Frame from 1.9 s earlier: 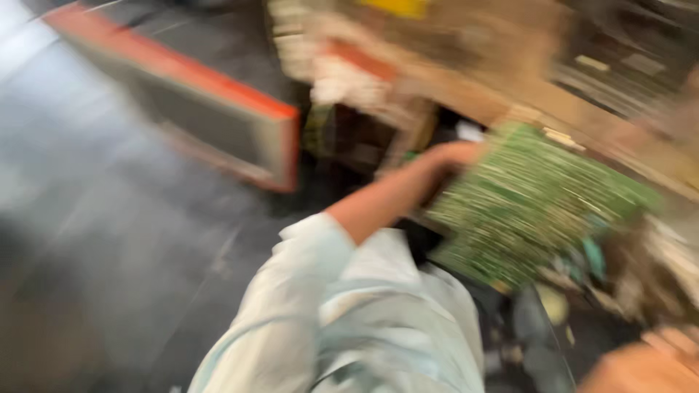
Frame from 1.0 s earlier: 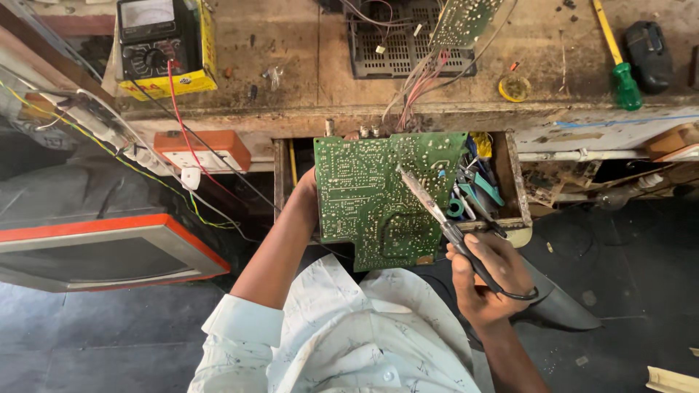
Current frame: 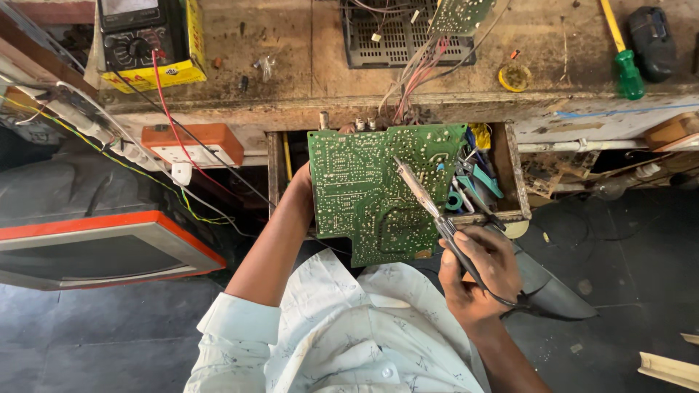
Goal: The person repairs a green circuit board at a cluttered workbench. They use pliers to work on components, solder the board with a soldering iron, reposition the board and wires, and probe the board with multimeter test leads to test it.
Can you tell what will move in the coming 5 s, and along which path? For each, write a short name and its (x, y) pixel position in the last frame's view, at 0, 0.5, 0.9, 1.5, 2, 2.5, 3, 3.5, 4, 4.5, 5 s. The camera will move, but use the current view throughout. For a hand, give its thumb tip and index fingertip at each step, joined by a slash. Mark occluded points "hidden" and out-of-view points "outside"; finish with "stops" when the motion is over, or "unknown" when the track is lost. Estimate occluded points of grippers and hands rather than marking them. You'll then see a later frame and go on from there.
soldering iron with black handle: (446, 227) (446, 226) (449, 225) (453, 221) (458, 220) (463, 208) (462, 212) (452, 222) (447, 222) (465, 210) (464, 195)
left hand: (355, 127)/(379, 142) (365, 148)/(377, 133) (371, 153)/(382, 131) (367, 145)/(381, 132) (365, 147)/(379, 129) (371, 156)/(388, 138) (367, 163)/(381, 145) stops
right hand: (450, 250)/(461, 233) (451, 250)/(463, 232) (456, 249)/(469, 230) (460, 247)/(473, 225) (470, 244)/(477, 220) (475, 233)/(483, 209) (472, 235)/(480, 213) (457, 246)/(468, 226) (452, 248)/(464, 229) (477, 231)/(486, 208) (487, 211)/(481, 191)

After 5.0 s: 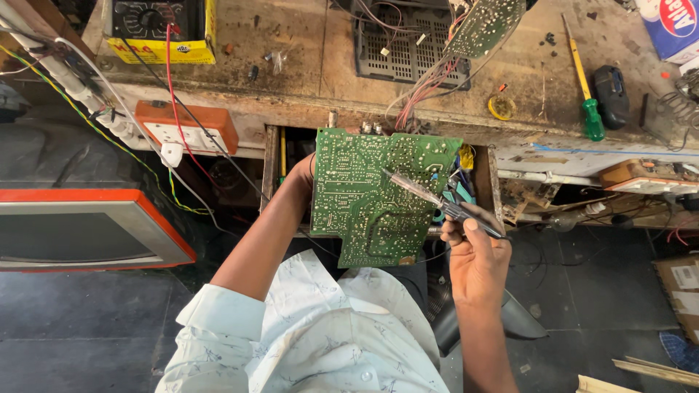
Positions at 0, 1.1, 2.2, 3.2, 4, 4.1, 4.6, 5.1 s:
large green circuit board: (379, 198) (380, 197) (366, 195) (375, 197) (376, 198) (378, 197) (355, 184) (355, 184)
soldering iron with black handle: (450, 207) (455, 203) (584, 161) (465, 222) (458, 223) (472, 226) outside outside
left hand: (362, 170)/(377, 152) (359, 169)/(373, 156) (362, 139)/(376, 144) (367, 159)/(380, 147) (368, 130)/(372, 128) (359, 124)/(362, 121) (288, 71)/(287, 68) (281, 88)/(276, 81)
right hand: (470, 223)/(466, 205) (478, 221)/(475, 203) (584, 177)/(590, 170) (468, 240)/(484, 223) (462, 244)/(476, 227) (485, 246)/(499, 230) outside outside

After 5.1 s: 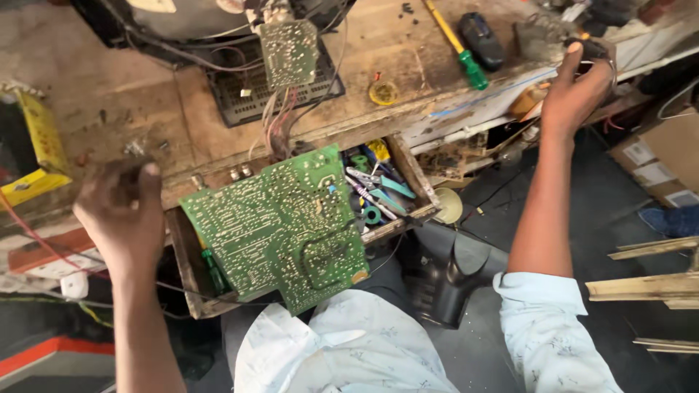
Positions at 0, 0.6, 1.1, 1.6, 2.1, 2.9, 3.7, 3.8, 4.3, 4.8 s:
large green circuit board: (280, 229) (290, 228) (302, 223) (315, 222) (298, 230) (288, 229) (283, 239) stops
soldering iron with black handle: (579, 46) (564, 45) hidden hidden hidden hidden hidden hidden hidden hidden
small orange capacitor: (377, 76) (374, 149) (371, 213) (389, 183) (406, 156) (332, 176) hidden hidden hidden hidden
left hand: (152, 175)/(146, 170) (207, 248)/(236, 243) (237, 256)/(239, 225) (354, 283)/(299, 231) (362, 268)/(360, 233) (359, 262)/(357, 233) (353, 257)/(347, 236) stops
right hand: (576, 50)/(582, 50) (379, 67)/(386, 65) (377, 203)/(374, 201) (335, 202)/(319, 204) (409, 155)/(410, 153) (334, 179)/(332, 168) (309, 186)/(301, 176) (309, 187)/(301, 177) (321, 186)/(298, 176) (319, 184)/(295, 175)

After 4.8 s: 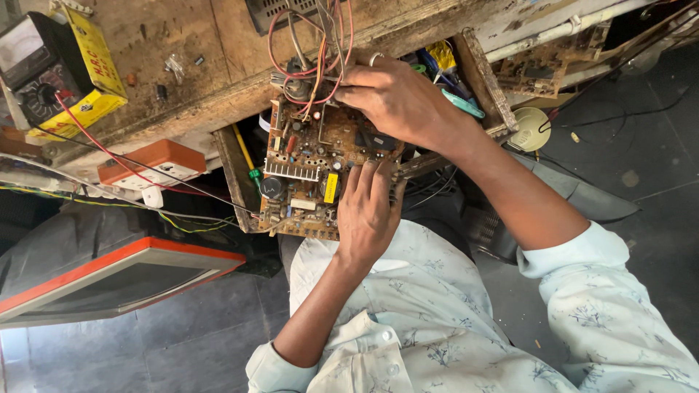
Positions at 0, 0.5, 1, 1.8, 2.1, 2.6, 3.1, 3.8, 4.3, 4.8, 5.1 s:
large green circuit board: (328, 159) (328, 160) (327, 159) (326, 160) (331, 158) (353, 166) (315, 157) (346, 141) stops
left hand: (400, 184)/(391, 162) (400, 184)/(391, 160) (400, 185)/(390, 162) (398, 187)/(390, 162) (399, 182)/(394, 162) (370, 235)/(312, 190) (238, 223)/(216, 174) (268, 149)/(228, 121) (332, 111)/(326, 88) (327, 113)/(330, 91) (334, 112)/(330, 98)
right hand: (363, 102)/(335, 91) (365, 99)/(335, 93) (365, 102)/(340, 97) (359, 106)/(338, 101) (403, 85)/(394, 74) (415, 158)/(404, 130) (385, 142)/(376, 138) (404, 107)/(412, 86) (351, 100)/(340, 81) (358, 96)/(345, 88) (359, 93)/(346, 84)

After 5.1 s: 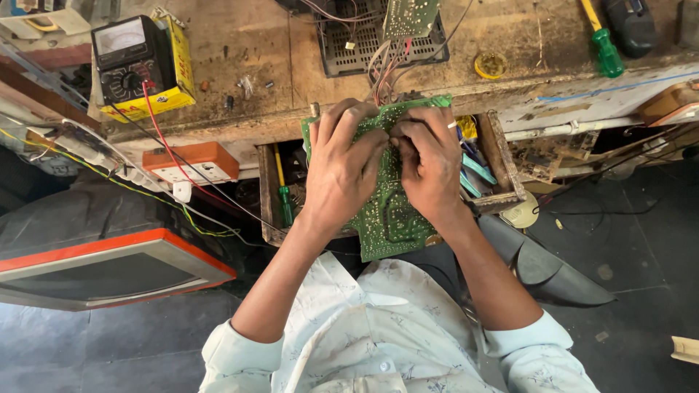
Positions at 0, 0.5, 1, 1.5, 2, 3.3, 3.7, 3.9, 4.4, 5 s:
black multimeter test probe: hidden hidden hidden hidden (378, 277) (556, 51) (547, 37) (549, 36) (570, 45) (447, 155)
left hand: (382, 149)/(383, 137) (383, 157)/(379, 142) (383, 155)/(376, 145) (243, 211)/(230, 215) (366, 275)/(373, 279) (350, 234)/(340, 202) (353, 234)/(340, 207) (351, 233)/(339, 207) (352, 232)/(342, 207) (369, 190)/(363, 177)
right hand: (405, 139)/(399, 129) (397, 134)/(397, 124) (396, 128)/(397, 119) (414, 313)/(406, 306) (396, 278)/(399, 265) (541, 46)/(538, 47) (525, 34)/(540, 39) (529, 33)/(545, 34) (561, 39)/(556, 38) (455, 161)/(460, 151)

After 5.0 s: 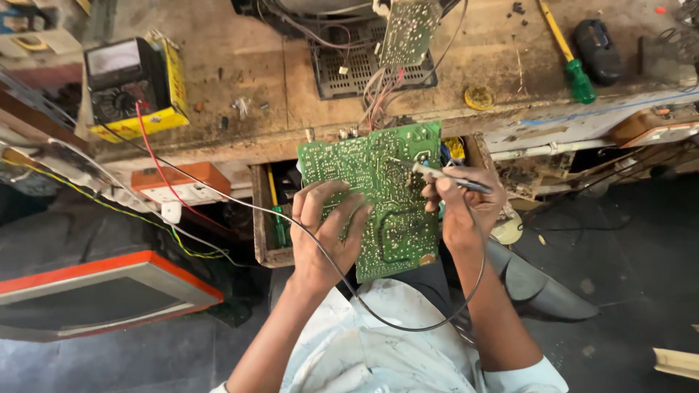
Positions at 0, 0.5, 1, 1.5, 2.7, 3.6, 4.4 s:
soldering iron with black handle: outside outside outside outside outside outside (646, 100)
black multimeter test probe: (439, 175) (431, 175) (429, 179) (427, 183) (428, 186) hidden hidden
left hand: (364, 209)/(359, 196) (303, 201)/(286, 186) (287, 200)/(286, 184) (289, 200)/(290, 186) (283, 200)/(287, 188) (286, 211)/(278, 196) (289, 222)/(274, 207)
right hand: (447, 181)/(451, 171) (433, 182)/(436, 174) (430, 186)/(436, 177) (427, 190)/(431, 181) (430, 195)/(434, 186) (698, 87)/(687, 87) (675, 95)/(674, 103)

